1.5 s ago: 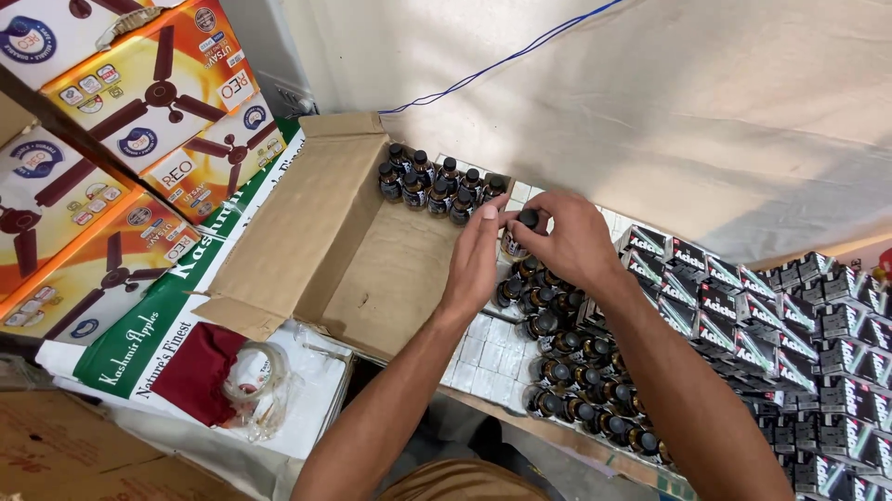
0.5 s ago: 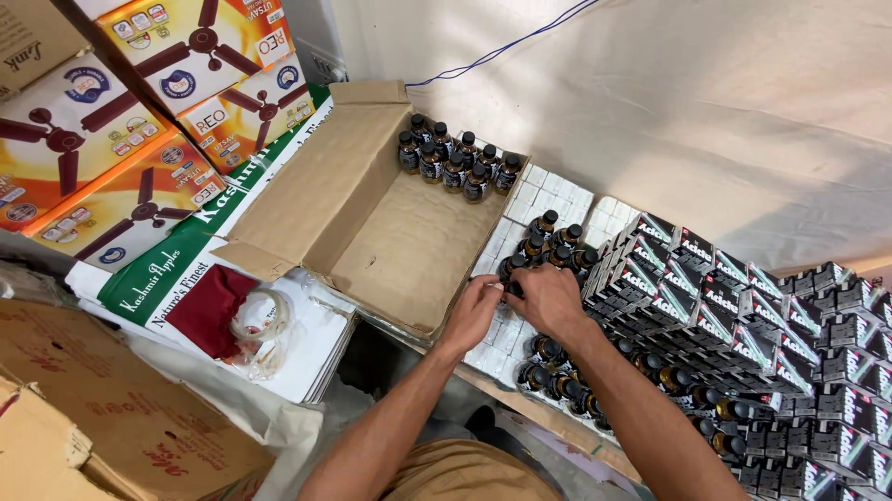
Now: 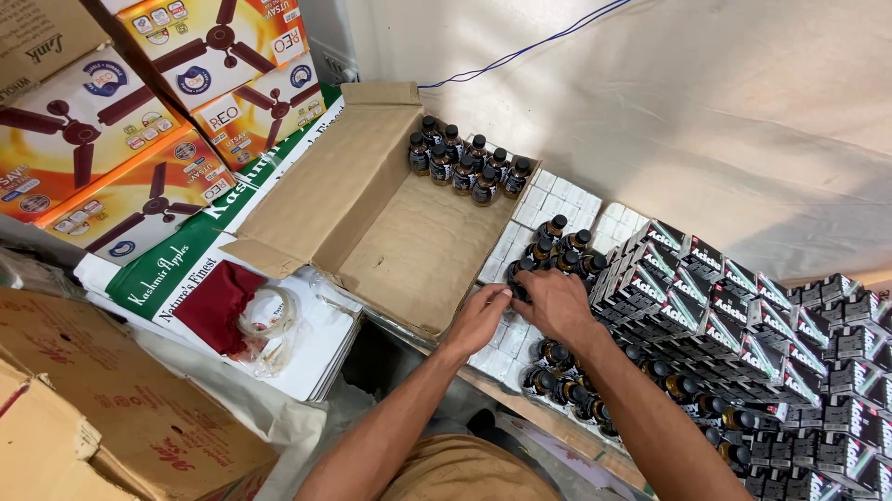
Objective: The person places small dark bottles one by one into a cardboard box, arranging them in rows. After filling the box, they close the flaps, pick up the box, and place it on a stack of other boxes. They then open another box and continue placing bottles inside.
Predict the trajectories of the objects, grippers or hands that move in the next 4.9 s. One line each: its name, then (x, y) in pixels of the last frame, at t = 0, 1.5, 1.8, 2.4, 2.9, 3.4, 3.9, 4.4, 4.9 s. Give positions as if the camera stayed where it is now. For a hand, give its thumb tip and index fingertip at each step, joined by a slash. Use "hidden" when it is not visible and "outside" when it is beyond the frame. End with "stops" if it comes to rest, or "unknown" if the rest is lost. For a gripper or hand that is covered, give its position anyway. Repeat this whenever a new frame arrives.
small dark bottle: (485, 186) (490, 188) (492, 193) (508, 188) (533, 266) (529, 314) (524, 324) stops
left hand: (508, 290)/(510, 288) (468, 177)/(476, 186) (459, 161)/(474, 180) (446, 155)/(483, 166) (515, 228)/(530, 237) (517, 292)/(532, 303) (518, 317)/(528, 329) (518, 318)/(520, 319) (524, 261)/(526, 244)
right hand: (511, 303)/(516, 280) (490, 186)/(489, 163) (487, 191)/(482, 177) (501, 174)/(504, 154) (531, 238)/(542, 222) (538, 313)/(541, 294) (534, 336)/(530, 316) (536, 338)/(533, 314) (540, 258)/(542, 236)

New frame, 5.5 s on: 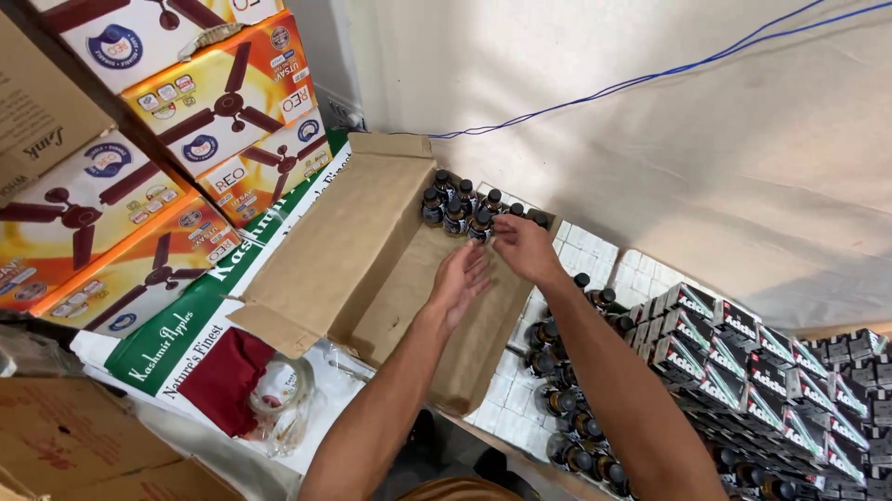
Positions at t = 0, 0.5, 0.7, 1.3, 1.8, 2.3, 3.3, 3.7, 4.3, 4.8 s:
small dark bottle: (479, 224) (486, 220) (486, 223) (495, 246) (545, 323) (551, 381) (530, 391) stops
left hand: (474, 241)/(477, 240) (467, 216)/(467, 215) (466, 216)/(466, 215) (473, 240)/(478, 222) (536, 298)/(549, 289) (547, 366)/(559, 355) (528, 393)/(515, 377) (554, 391)/(531, 359) (476, 258)/(471, 246) (425, 199)/(440, 208)
right hand: (497, 241)/(496, 217) (489, 228)/(491, 202) (483, 230)/(483, 209) (499, 243)/(500, 222) (554, 318)/(555, 293) (562, 393)/(559, 366) (541, 409)/(534, 385) (558, 373)/(549, 358) (495, 249)/(501, 229) (459, 202)/(473, 196)

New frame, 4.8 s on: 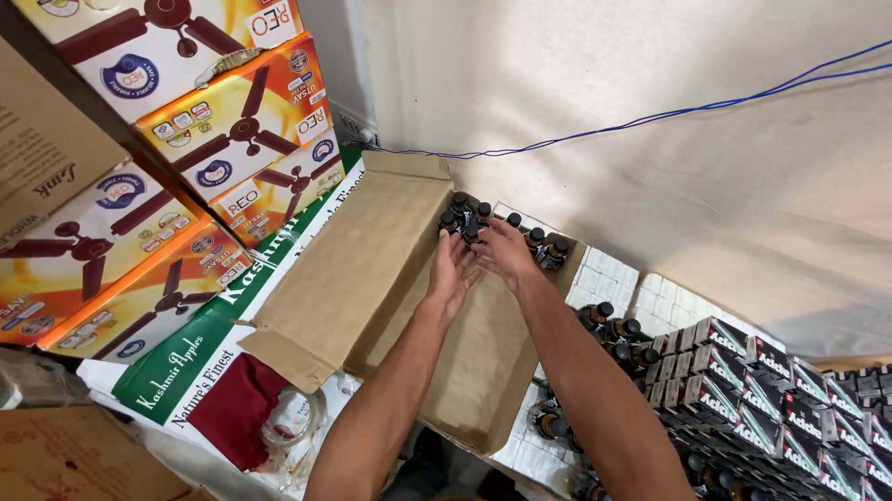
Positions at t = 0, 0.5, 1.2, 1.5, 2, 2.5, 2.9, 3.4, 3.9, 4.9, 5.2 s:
small dark bottle: (471, 234) (475, 240) (516, 279) (565, 319) (579, 419) (562, 463) stops
left hand: (443, 228)/(456, 234) (443, 230)/(459, 236) (489, 280)/(503, 263) (542, 328)/(562, 301) (573, 439)/(577, 413) (561, 472)/(564, 459) (555, 472)/(561, 462) (560, 475)/(561, 463) (564, 459)/(575, 433) (477, 265)/(471, 256) (437, 225)/(440, 230)
right hand: (478, 230)/(491, 222) (482, 240)/(485, 227) (525, 286)/(528, 259) (577, 336)/(585, 309) (609, 448)/(605, 418) (587, 495)/(578, 463) (580, 493)/(571, 468) outside/(571, 469) (616, 429)/(607, 408) (515, 254)/(514, 234) (459, 227)/(460, 210)

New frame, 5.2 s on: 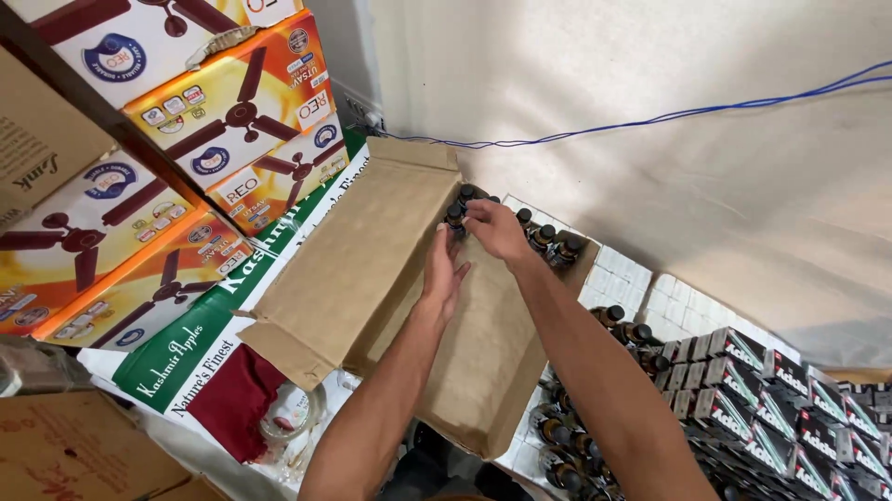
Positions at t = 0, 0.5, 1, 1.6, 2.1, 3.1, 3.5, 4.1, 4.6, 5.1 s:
small dark bottle: (456, 217) (455, 219) (482, 259) (571, 394) (544, 458) (526, 445) (533, 451) stops
left hand: (441, 221)/(445, 224) (441, 216)/(448, 219) (466, 256)/(480, 251) (554, 405)/(578, 386) (529, 482)/outside (523, 477)/(521, 460) (545, 449)/(555, 443) (542, 267)/(547, 260) (547, 234)/(554, 242) (548, 233)/(555, 241)
right hand: (465, 221)/(466, 202) (460, 223)/(459, 205) (487, 261)/(482, 240) (596, 418)/(592, 374) (568, 499)/(553, 463) (550, 490)/(534, 454) (577, 405)/(559, 392) (578, 260)/(573, 234) (570, 250)/(565, 232) (568, 250)/(563, 236)

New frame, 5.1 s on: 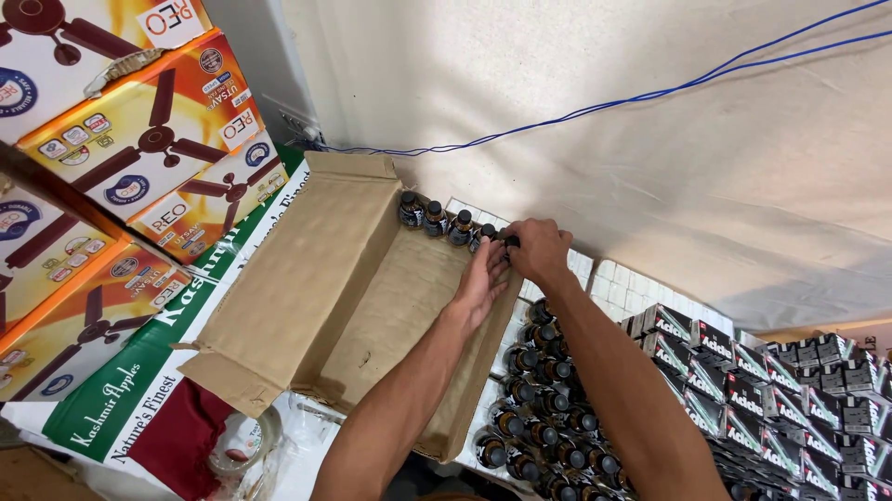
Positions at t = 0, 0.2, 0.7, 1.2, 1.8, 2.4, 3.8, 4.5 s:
small dark bottle: (509, 245) (509, 245) (536, 273) (561, 380) (552, 373) (529, 296) (519, 300) (519, 300)
left hand: (486, 235)/(497, 241) (481, 238)/(494, 237) (515, 278)/(511, 256) (538, 380)/(541, 358) (523, 407)/(516, 374) (516, 308)/(512, 306) (471, 243)/(473, 236) (463, 229)/(475, 225)
right hand: (510, 249)/(504, 235) (510, 245)/(506, 231) (551, 266)/(545, 240) (581, 393)/(571, 357) (564, 379)/(559, 348) (534, 297)/(532, 276) (496, 235)/(490, 220) (480, 238)/(477, 224)

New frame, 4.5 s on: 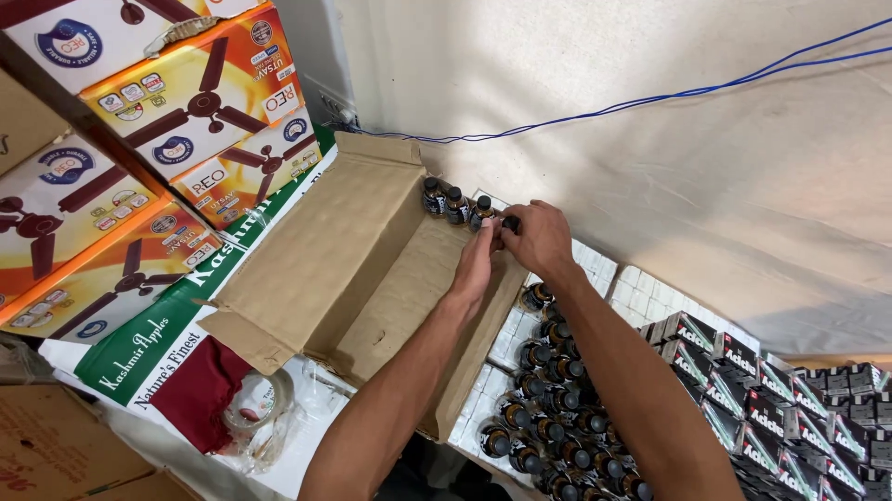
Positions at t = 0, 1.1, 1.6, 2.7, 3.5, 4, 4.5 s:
small dark bottle: (505, 230) (538, 244) (546, 305) (533, 308) hidden hidden hidden
left hand: (488, 218)/(501, 216) (499, 250)/(514, 245) (532, 281)/(527, 260) (504, 290)/(510, 267) (414, 208)/(419, 204) (393, 189)/(408, 199) (422, 200)/(422, 194)
right hand: (504, 230)/(502, 216) (550, 245)/(555, 220) (553, 304)/(554, 284) (540, 273)/(540, 262) (426, 199)/(420, 180) (424, 205)/(423, 191) (438, 191)/(445, 171)

